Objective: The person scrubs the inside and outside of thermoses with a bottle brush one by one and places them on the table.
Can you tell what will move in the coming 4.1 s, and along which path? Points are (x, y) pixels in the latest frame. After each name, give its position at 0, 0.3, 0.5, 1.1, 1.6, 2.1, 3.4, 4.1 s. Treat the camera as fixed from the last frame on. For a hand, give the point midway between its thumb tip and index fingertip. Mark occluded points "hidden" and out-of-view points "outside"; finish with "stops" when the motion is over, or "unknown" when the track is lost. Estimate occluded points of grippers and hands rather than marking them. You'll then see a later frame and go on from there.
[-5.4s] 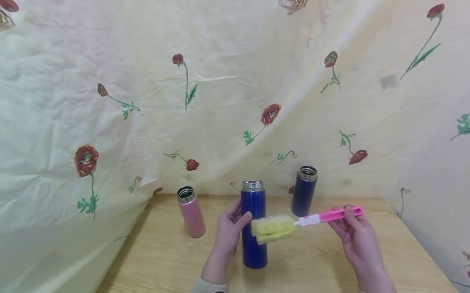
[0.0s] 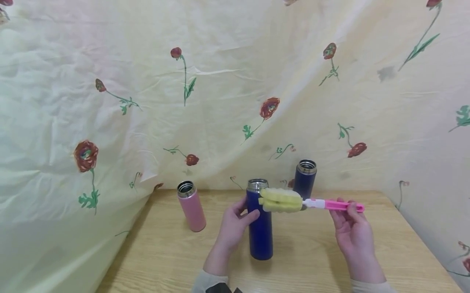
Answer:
pink-handled bottle brush with yellow sponge: hidden hidden (304, 227) (295, 245) (287, 245) (289, 240) (310, 240) (308, 238)
blue thermos: (260, 220) (253, 209) (250, 201) (249, 199) (247, 199) (248, 199) (243, 195) (236, 189)
left hand: (264, 201) (255, 189) (252, 183) (250, 178) (248, 178) (248, 177) (244, 181) (239, 180)

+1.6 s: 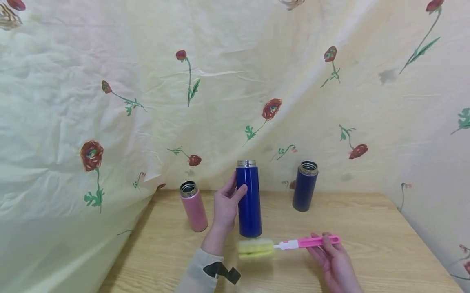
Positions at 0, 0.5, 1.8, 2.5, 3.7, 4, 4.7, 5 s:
pink-handled bottle brush with yellow sponge: (289, 245) (290, 240) (311, 241) (309, 238) (300, 216) (291, 205) (251, 170) (238, 165)
blue thermos: (249, 199) (251, 198) (245, 195) (238, 189) (234, 191) stops
left hand: (249, 178) (249, 177) (246, 182) (240, 181) (229, 196) (188, 196) (193, 203) (195, 204)
right hand: (331, 238) (335, 234) (355, 234) (354, 231) (345, 207) (337, 193) (295, 151) (279, 146)

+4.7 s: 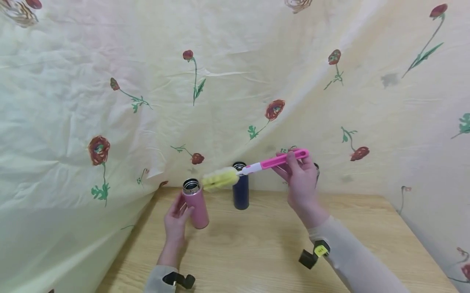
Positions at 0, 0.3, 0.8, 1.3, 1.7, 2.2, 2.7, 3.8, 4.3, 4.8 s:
pink-handled bottle brush with yellow sponge: (253, 168) (241, 164) (228, 161) (214, 158) (200, 159) (191, 168) (193, 167) (193, 174) (193, 184) (194, 184)
right hand: (297, 151) (281, 146) (262, 140) (234, 136) (207, 134) (191, 148) (195, 147) (193, 153) (192, 172) (195, 174)

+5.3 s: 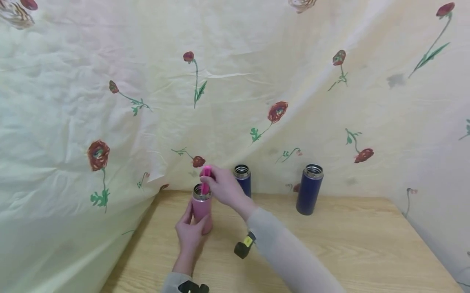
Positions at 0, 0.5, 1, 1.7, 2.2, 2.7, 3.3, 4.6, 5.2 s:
pink-handled bottle brush with yellow sponge: (205, 190) (242, 192) (263, 203) (267, 206) (273, 206) (282, 208) (278, 225) (262, 212) (265, 213)
pink thermos: (202, 210) (224, 207) (237, 213) (239, 214) (239, 215) (238, 218) (237, 230) (243, 220) (241, 219)
left hand: (207, 206) (230, 209) (242, 216) (243, 218) (243, 218) (244, 220) (242, 229) (247, 223) (246, 222)
right hand: (209, 178) (256, 181) (285, 195) (303, 193) (312, 194) (326, 198) (324, 220) (280, 206) (299, 203)

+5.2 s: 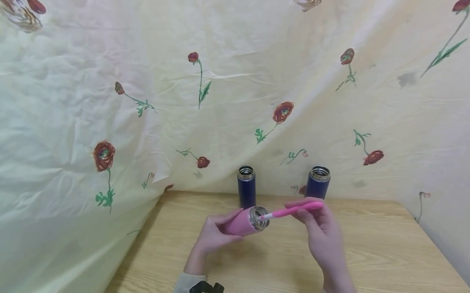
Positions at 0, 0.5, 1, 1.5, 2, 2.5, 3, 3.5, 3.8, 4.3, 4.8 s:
pink-handled bottle brush with yellow sponge: (269, 216) (274, 213) (285, 211) (295, 210) (284, 216) (267, 222) (267, 215) (278, 211) (286, 210) (308, 210) (318, 202)
right hand: (305, 206) (314, 205) (331, 198) (346, 198) (329, 211) (292, 218) (295, 203) (321, 197) (333, 197) (366, 198) (384, 201)

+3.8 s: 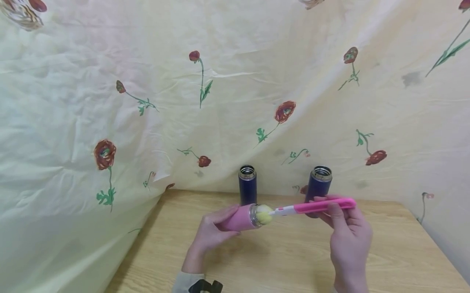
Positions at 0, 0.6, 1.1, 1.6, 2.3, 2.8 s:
pink-handled bottle brush with yellow sponge: (287, 210) (309, 210) (319, 203) (308, 206) (312, 202) (314, 205)
right hand: (335, 197) (368, 200) (386, 203) (366, 201) stops

